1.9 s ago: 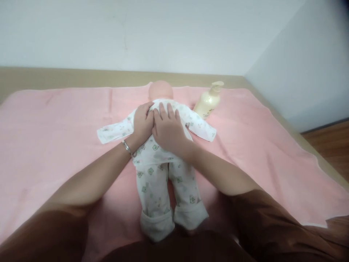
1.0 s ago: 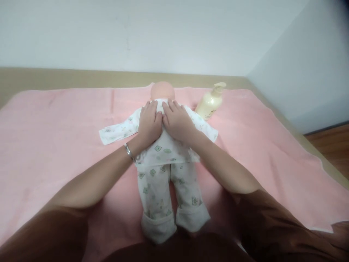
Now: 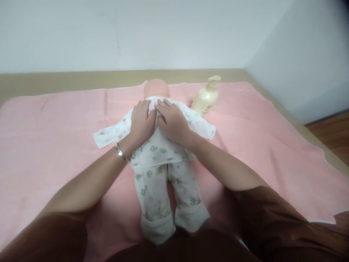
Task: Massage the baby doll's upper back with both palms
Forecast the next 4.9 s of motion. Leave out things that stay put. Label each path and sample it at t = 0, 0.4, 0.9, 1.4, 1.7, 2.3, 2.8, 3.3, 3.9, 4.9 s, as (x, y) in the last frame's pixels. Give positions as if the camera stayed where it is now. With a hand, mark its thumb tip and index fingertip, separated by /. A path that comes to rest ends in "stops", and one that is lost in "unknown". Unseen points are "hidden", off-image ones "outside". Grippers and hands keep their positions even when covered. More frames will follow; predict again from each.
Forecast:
left hand: (153, 110)/(155, 106) (160, 120)/(158, 104) (154, 112)/(155, 108) (159, 117)/(155, 106) (153, 111)/(153, 113) (158, 118)/(160, 119) (153, 112)/(153, 113) (155, 116)/(155, 104) unknown
right hand: (162, 115)/(154, 106) (165, 110)/(164, 105) (161, 114)/(158, 104) (164, 108)/(166, 101) (159, 119)/(160, 106) (163, 110)/(167, 101) (157, 119)/(157, 107) (162, 112)/(164, 99) (159, 114)/(159, 104) (157, 120)/(157, 107)

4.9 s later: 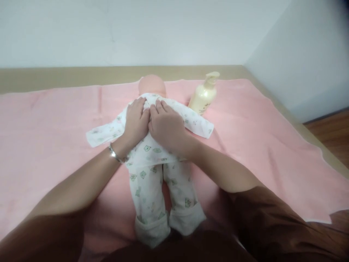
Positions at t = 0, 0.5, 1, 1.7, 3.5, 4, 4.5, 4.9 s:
left hand: (146, 108)/(149, 100) (153, 115)/(153, 104) (148, 109)/(151, 104) (148, 110)/(152, 100) unknown
right hand: (152, 119)/(152, 105) (157, 110)/(158, 97) (154, 114)/(152, 105) (154, 115)/(152, 102) (155, 112)/(145, 99) (156, 109)/(146, 91) (150, 113)/(145, 99) (174, 73)/(169, 53)

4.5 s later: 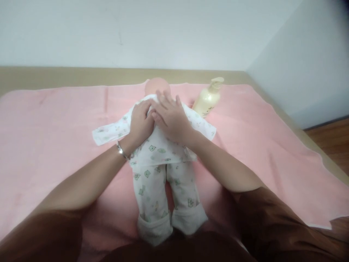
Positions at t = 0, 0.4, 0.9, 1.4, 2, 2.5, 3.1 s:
left hand: (153, 109)/(159, 109) (152, 111)/(157, 104) (152, 111)/(158, 106) (168, 109)/(168, 97) (189, 63)/(197, 78) (183, 70)/(201, 90) (78, 39)/(124, 43)
right hand: (155, 114)/(151, 101) (182, 77)/(177, 59) (200, 71)/(196, 84) (201, 77)/(199, 87) (198, 67)/(195, 85) (202, 71)/(197, 85) (203, 76)/(198, 85)

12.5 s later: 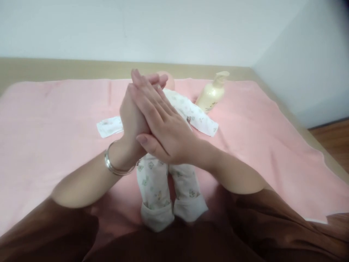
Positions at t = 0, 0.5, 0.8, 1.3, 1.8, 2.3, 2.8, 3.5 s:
left hand: (148, 88)/(156, 78) (147, 89)/(151, 96) unknown
right hand: (130, 141)/(119, 93) (144, 120)/(143, 97) (145, 118)/(145, 97) (158, 109)/(156, 99) (157, 109)/(152, 103) (162, 110)/(161, 97) (161, 105)/(158, 94) (162, 106)/(159, 95)

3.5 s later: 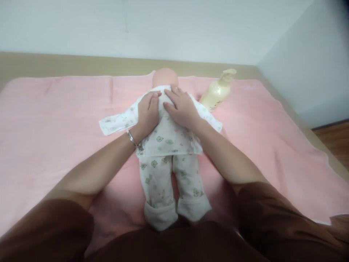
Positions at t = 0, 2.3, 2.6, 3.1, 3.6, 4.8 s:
right hand: (165, 103)/(162, 92) (168, 111)/(162, 93) (132, 153)/(113, 140) (145, 140)/(137, 128) (141, 143)/(127, 134) (142, 158)/(129, 149)

